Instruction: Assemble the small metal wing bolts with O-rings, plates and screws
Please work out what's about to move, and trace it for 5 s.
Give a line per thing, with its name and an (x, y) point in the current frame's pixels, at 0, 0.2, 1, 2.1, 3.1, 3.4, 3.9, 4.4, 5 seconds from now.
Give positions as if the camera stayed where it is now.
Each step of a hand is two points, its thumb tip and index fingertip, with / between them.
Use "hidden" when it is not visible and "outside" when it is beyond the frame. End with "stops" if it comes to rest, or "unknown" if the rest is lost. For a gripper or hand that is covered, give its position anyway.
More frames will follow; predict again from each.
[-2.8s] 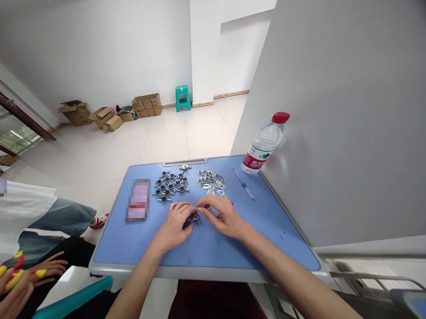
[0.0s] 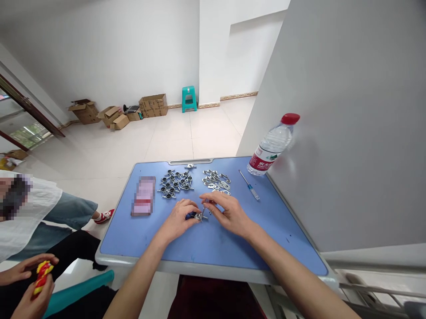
right hand: (207, 204)/(199, 200) (208, 204)/(198, 201) (207, 199)/(203, 201) (207, 202)/(201, 202) (204, 210)/(192, 208) (203, 211)/(189, 212) (199, 206)/(196, 210) (203, 206)/(192, 206) (201, 206)/(193, 206)

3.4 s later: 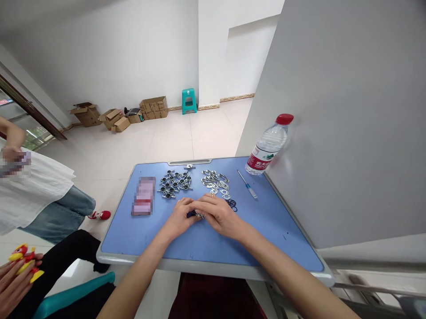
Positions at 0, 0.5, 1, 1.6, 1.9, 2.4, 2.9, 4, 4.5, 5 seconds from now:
right hand: (201, 209)/(188, 209) (197, 203)/(195, 208) (201, 203)/(191, 204) (200, 204)/(192, 204) (201, 203)/(193, 205) (199, 203)/(195, 207) (209, 195)/(205, 196) (204, 201)/(201, 203) (204, 201)/(201, 205) (205, 197)/(203, 201)

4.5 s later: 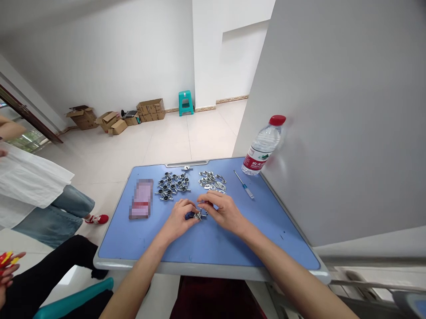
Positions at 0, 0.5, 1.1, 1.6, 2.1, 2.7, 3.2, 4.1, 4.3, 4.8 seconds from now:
right hand: (202, 202)/(198, 206) (202, 198)/(200, 203) (200, 203)/(194, 204) (199, 210)/(188, 206) (194, 204)/(188, 206) (197, 204)/(190, 202) (197, 203)/(191, 205) (205, 195)/(203, 196) (204, 196)/(202, 197) (201, 200)/(205, 203)

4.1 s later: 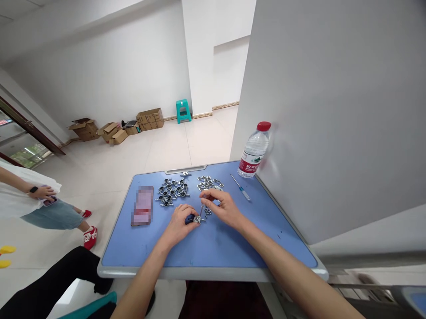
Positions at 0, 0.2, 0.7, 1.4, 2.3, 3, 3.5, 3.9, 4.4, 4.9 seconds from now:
metal wing bolt with plate fitted: (197, 219) (197, 219) (198, 219) (198, 219) (197, 218) (193, 221) (194, 220) (198, 219) (189, 182) (191, 181)
small metal hex key: (201, 210) (200, 211) (200, 212) (200, 211) hidden hidden hidden (199, 204) (212, 185) (210, 190)
left hand: (198, 221)/(199, 219) (198, 222)/(199, 219) (199, 221)/(199, 220) (199, 220)/(199, 219) (199, 221)/(201, 216) (197, 219)/(199, 219) (199, 220)/(200, 216) (199, 221)/(201, 218) (191, 184)/(192, 182) (194, 183)/(195, 183)
right hand: (202, 199)/(201, 200) (202, 200)/(199, 201) (199, 204)/(202, 207) (199, 204)/(202, 207) (197, 205)/(198, 209) (190, 210)/(181, 211) (191, 207)/(188, 213) (200, 200)/(198, 198) (211, 186)/(210, 183) (208, 190)/(211, 186)

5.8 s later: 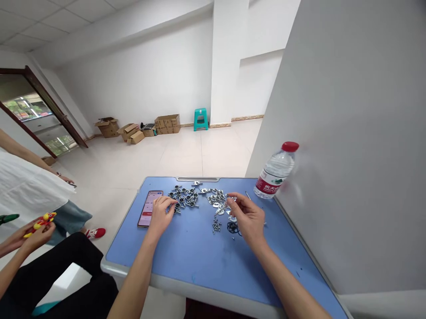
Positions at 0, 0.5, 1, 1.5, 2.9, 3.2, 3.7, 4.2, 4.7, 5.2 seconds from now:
small metal hex key: (228, 200) (226, 200) (224, 200) (225, 200) (238, 211) (232, 197) hidden hidden hidden hidden
metal wing bolt with black centre: (176, 209) (174, 212) (188, 226) (193, 230) (204, 235) stops
flat metal plate: hidden hidden hidden hidden hidden hidden hidden (222, 203) (222, 203) (206, 236)
left hand: (173, 204)/(177, 204) (173, 215)/(177, 211) (190, 229)/(190, 229) (195, 235)/(189, 230) (203, 239)/(199, 234) (204, 240)/(198, 235) (204, 240)/(198, 236) (204, 237)/(199, 236) stops
right hand: (228, 199)/(227, 197) (226, 200)/(225, 199) (225, 200)/(225, 199) (224, 200)/(224, 200) (239, 194)/(234, 193) (236, 197)/(231, 198) (233, 199)/(230, 200) (223, 201)/(221, 203) (225, 203)/(223, 206) (213, 235)/(214, 242)

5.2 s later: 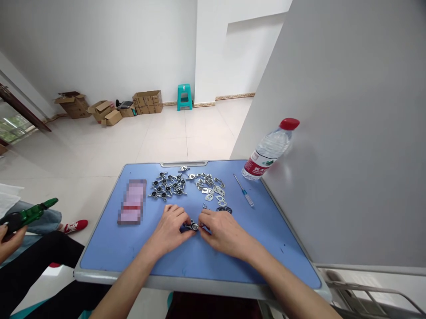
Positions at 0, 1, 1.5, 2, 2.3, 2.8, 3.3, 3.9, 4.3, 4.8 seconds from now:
oval metal ring plate: hidden hidden hidden (222, 202) (222, 202) (223, 202) (223, 201) (221, 196) (201, 222) (198, 223)
left hand: (192, 227)/(188, 228) (194, 227)/(189, 226) (191, 227)/(189, 226) (187, 219)/(186, 222) (187, 217)/(186, 221) (186, 217)/(185, 223) (187, 217)/(186, 223) (186, 213)/(185, 220) (188, 223)/(190, 221) (191, 226)/(191, 225)
right hand: (203, 225)/(204, 232) (214, 206)/(212, 211) (221, 202)/(219, 208) (232, 197)/(228, 201) (232, 200)/(227, 203) (228, 207)/(224, 209) (228, 205)/(226, 209) (226, 199)/(224, 204) (206, 219)/(205, 226) (203, 223)/(202, 229)

